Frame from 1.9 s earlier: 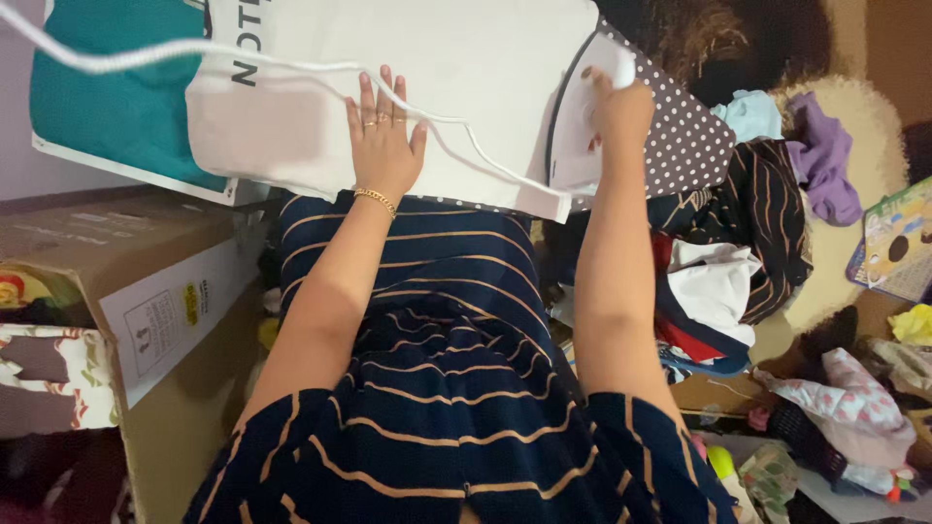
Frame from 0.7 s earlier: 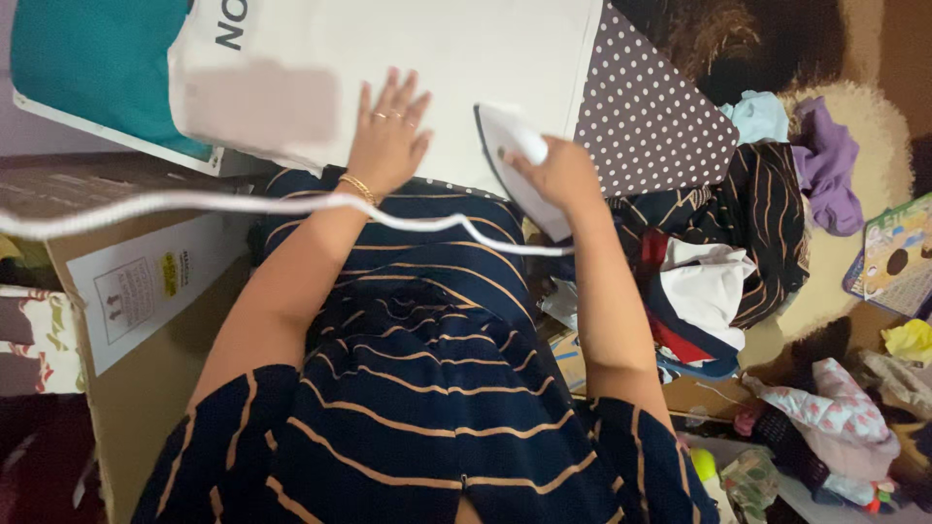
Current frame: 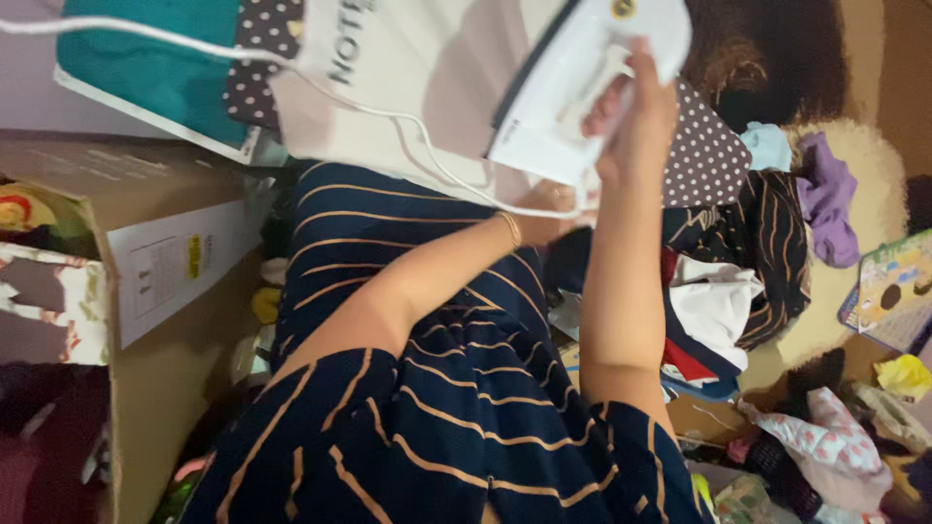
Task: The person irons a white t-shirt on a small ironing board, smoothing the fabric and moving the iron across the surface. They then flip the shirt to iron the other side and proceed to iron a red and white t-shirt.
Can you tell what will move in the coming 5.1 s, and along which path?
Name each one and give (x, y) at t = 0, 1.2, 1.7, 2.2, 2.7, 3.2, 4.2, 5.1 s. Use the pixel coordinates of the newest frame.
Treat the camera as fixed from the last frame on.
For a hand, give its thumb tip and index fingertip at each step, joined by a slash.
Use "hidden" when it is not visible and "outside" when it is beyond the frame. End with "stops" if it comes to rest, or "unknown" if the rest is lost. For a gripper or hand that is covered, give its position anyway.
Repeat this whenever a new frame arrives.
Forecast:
white electric iron: (585, 84) (251, 21) stops
white printed t-shirt: (444, 95) (485, 75) (495, 126) (502, 167) (519, 176) (522, 171) (532, 118) (536, 72)
left hand: (584, 218)/(594, 198) (368, 150)/(367, 125) (382, 129)/(391, 104) (348, 97)/(355, 70) (375, 187)/(406, 173) (354, 171)/(397, 163) (381, 168)/(386, 157) (353, 46)/(354, 49)
right hand: (643, 47)/(627, 59) (384, 35)/(389, 26) (538, 236)/(555, 189) (592, 232)/(590, 194) (626, 242)/(628, 226) (630, 241)/(633, 228) (666, 201)/(664, 198) (661, 128)/(663, 133)

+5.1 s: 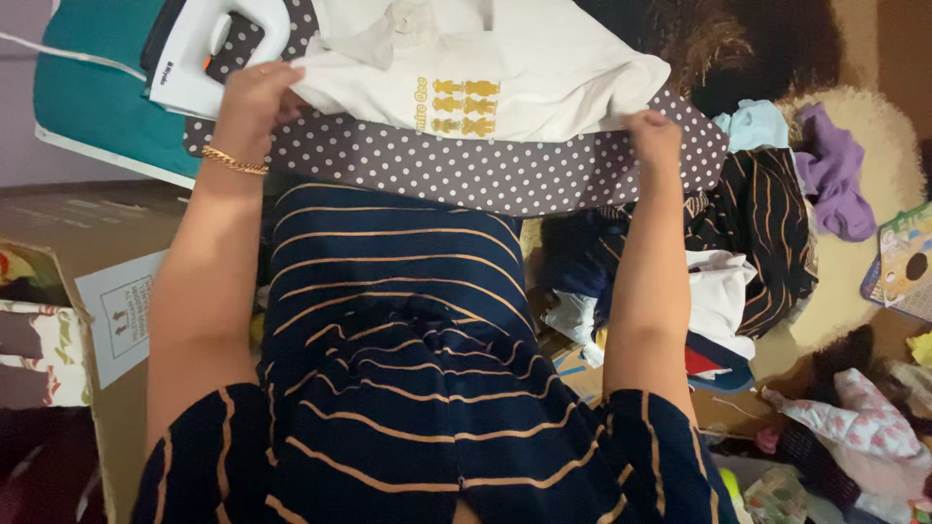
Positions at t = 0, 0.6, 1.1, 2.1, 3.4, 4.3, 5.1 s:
white printed t-shirt: (481, 73) (514, 75) (509, 79) outside (479, 130) (489, 105) (492, 119)
left hand: (298, 71)/(301, 74) (311, 25)/(315, 32) (341, 117)/(329, 135) unknown
right hand: (631, 115)/(635, 120) (712, 126)/(710, 125) (676, 164)/(676, 171) (810, 84)/(800, 71) (628, 226)/(634, 222) (624, 150)/(660, 134) (651, 59)/(649, 59)

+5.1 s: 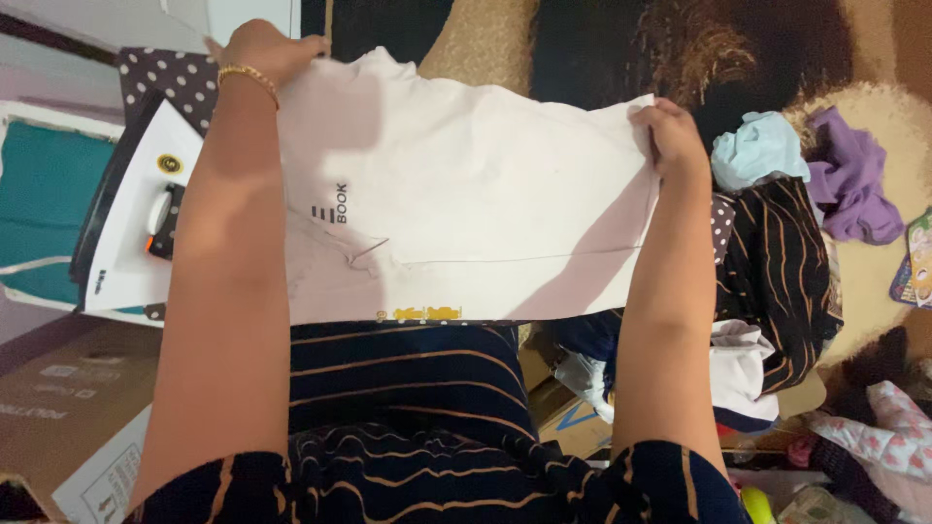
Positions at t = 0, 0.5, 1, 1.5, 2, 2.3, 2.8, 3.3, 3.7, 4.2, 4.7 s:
white electric iron: (140, 218) (140, 218) (140, 218) (140, 218) (140, 218) (140, 218) (140, 218) (205, 244) (338, 300) (315, 260) (348, 280)
white printed t-shirt: (466, 204) (458, 206) (442, 282) (444, 309) (402, 320) stops
right hand: (637, 112)/(635, 110) (700, 174)/(704, 175) (653, 241)/(659, 237) (609, 254)/(625, 231) (587, 232)/(622, 203) (486, 188)/(503, 165) (209, 187)/(262, 187) (270, 184)/(282, 185) (356, 250)/(371, 228) (298, 199)/(335, 183) (336, 221)/(369, 204)

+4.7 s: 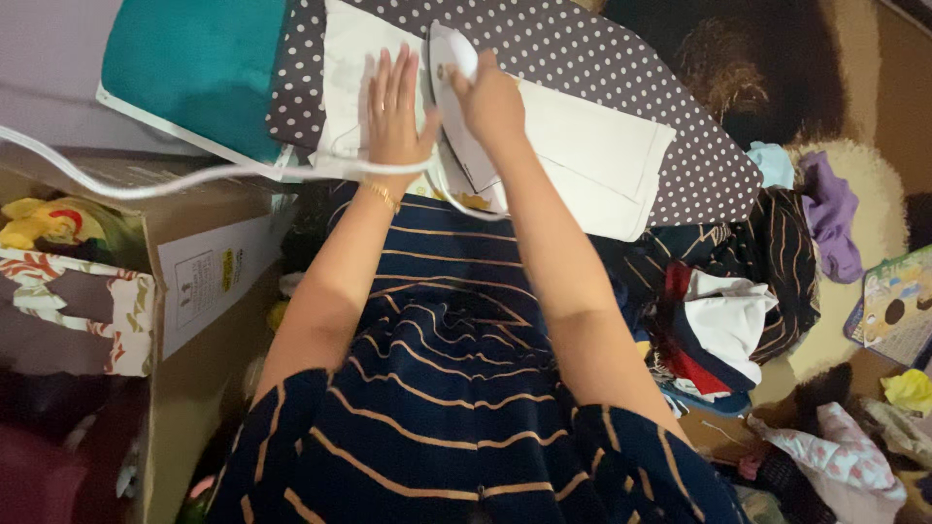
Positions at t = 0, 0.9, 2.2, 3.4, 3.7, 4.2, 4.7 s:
white electric iron: (466, 109) (565, 117) (635, 140) (481, 168) (470, 152) (594, 183) (529, 172)
left hand: (444, 116)/(415, 57) (520, 97)/(524, 55) (485, 112)/(475, 66) (318, 95)/(292, 58) (398, 90)/(387, 58) (484, 83)/(479, 37) (459, 96)/(461, 63)
right hand: (456, 67)/(483, 64) (570, 82)/(593, 94) (650, 104)/(657, 123) (458, 175)/(465, 148) (445, 159)/(459, 141) (583, 173)/(596, 176) (508, 167)/(529, 155)

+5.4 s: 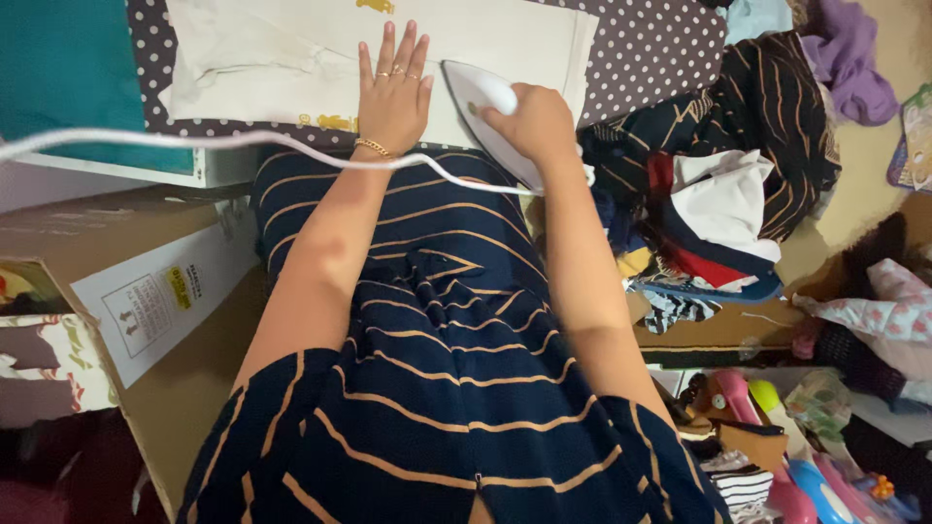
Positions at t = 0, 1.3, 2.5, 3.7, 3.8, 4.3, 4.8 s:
white electric iron: (502, 119) (573, 83) (643, 129) (522, 104) (529, 103) (455, 101) (445, 40)
white printed t-shirt: (379, 65) (379, 65) (392, 49) (319, 50) stops
left hand: (431, 80)/(425, 35) (443, 101)/(447, 60) (369, 9)/outside (447, 62)/(428, 9) (455, 50)/outside (357, 55)/(333, 17) (416, 142)/(346, 95)
right hand: (480, 113)/(507, 107) (585, 36)/(600, 52) (678, 111)/(674, 110) (539, 85)/(537, 86) (546, 86)/(544, 86) (452, 83)/(471, 82) (423, 1)/(444, 0)

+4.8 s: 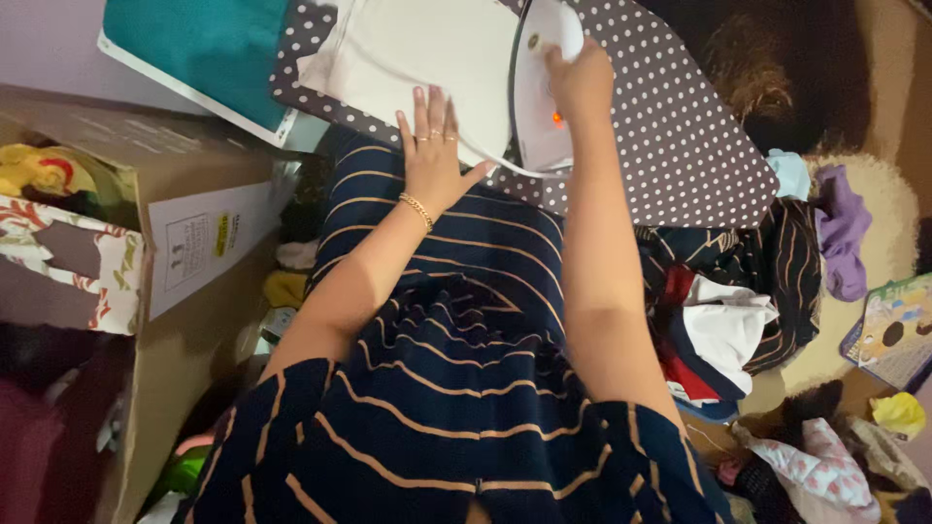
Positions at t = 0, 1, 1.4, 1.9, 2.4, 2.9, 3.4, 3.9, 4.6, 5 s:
white electric iron: (548, 87) (502, 167) (416, 105) (463, 111) (452, 7) (528, 122) (544, 84) (494, 62) (538, 122) (546, 103)
left hand: (487, 164)/(442, 96) (334, 96)/(307, 57) (306, 87)/(272, 58) (397, 63)/(381, 21) (412, 59)/(384, 13) (477, 86)/(472, 43) (474, 88)/(470, 44) (461, 84)/(447, 39) (463, 80)/(445, 34) (451, 82)/(444, 39)
right hand: (546, 48)/(560, 54) (477, 174)/(497, 152) (389, 113)/(406, 83) (443, 95)/(474, 89) outside (524, 94)/(553, 104) (541, 46)/(564, 64) (478, 24)/(513, 30) (540, 91)/(562, 103) (545, 75)/(569, 86)

